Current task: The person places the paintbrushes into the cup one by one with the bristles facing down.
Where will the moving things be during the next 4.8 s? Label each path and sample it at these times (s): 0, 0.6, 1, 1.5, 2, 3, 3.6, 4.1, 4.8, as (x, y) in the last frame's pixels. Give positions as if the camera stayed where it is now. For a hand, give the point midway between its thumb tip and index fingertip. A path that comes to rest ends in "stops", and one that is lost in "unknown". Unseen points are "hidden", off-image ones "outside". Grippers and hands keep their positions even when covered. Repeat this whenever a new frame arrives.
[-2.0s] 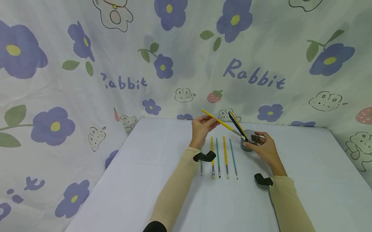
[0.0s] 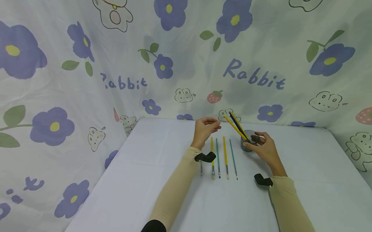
yellow paintbrush with brown bristles: (193, 155) (193, 155) (193, 155) (193, 155) (192, 156) (190, 154) (195, 144) (201, 136) (209, 130)
left hand: (213, 122) (192, 128) (186, 133) (186, 141) (188, 148) (185, 147) (187, 136) (190, 131) (198, 126)

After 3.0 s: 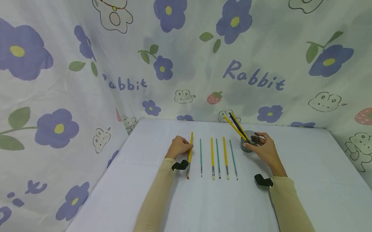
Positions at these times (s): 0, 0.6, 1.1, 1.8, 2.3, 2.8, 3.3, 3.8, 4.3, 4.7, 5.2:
yellow paintbrush with brown bristles: (190, 155) (195, 145) (201, 137) (210, 131) (216, 127) (222, 125) (227, 125) (231, 127) (234, 127) (237, 131) (236, 131)
left hand: (185, 148) (187, 137) (190, 132) (198, 127) (206, 124) (212, 121) (219, 121) (224, 123) (228, 125) (229, 128) (215, 127)

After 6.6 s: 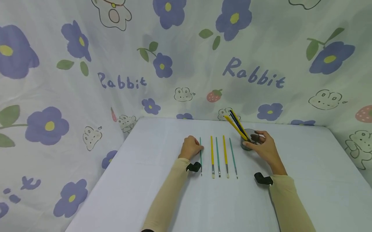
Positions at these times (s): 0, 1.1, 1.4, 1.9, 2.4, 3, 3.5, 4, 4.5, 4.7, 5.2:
thin teal paintbrush: (201, 157) (201, 153) (204, 148) (209, 142) (215, 136) (220, 129) (226, 125) (230, 124) (234, 125) (234, 125) (237, 128)
left hand: (195, 148) (194, 144) (195, 140) (197, 135) (202, 131) (208, 125) (214, 121) (219, 119) (225, 121) (227, 122) (229, 124)

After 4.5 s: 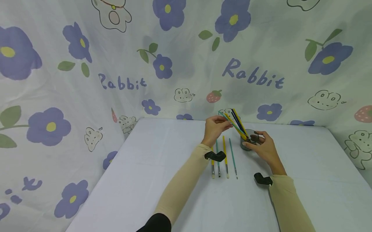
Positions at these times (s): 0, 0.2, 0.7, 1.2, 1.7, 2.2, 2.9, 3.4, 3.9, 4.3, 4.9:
slim yellow paintbrush with pale bristles: (212, 157) (212, 157) (212, 157) (212, 157) (212, 157) (212, 157) (211, 158) (205, 159) (208, 153) (212, 145) (213, 134)
left hand: (224, 121) (226, 122) (228, 125) (216, 122) (203, 134) (204, 143) (205, 151) (203, 153) (201, 145) (202, 138) (202, 130)

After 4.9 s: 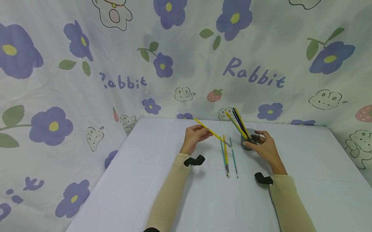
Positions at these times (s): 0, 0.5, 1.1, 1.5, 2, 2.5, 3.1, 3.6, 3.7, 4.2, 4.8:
slim yellow paintbrush with pale bristles: (214, 133) (218, 128) (227, 124) (231, 124) (233, 123) (236, 124) stops
left hand: (202, 129) (207, 125) (216, 120) (220, 119) (224, 119) (228, 122) (228, 122) (216, 123) (214, 124) (210, 135) (214, 144)

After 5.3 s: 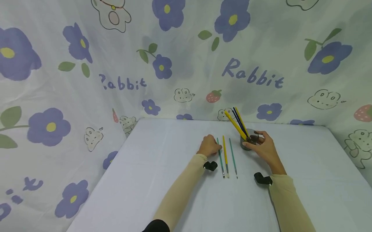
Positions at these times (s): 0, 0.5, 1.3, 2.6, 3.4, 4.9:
teal paintbrush with dark bristles: (220, 157) (211, 159) (216, 142) (227, 126) (236, 124) (238, 125)
left hand: (214, 149) (209, 149) (204, 133) (216, 123) (226, 120) (213, 128)

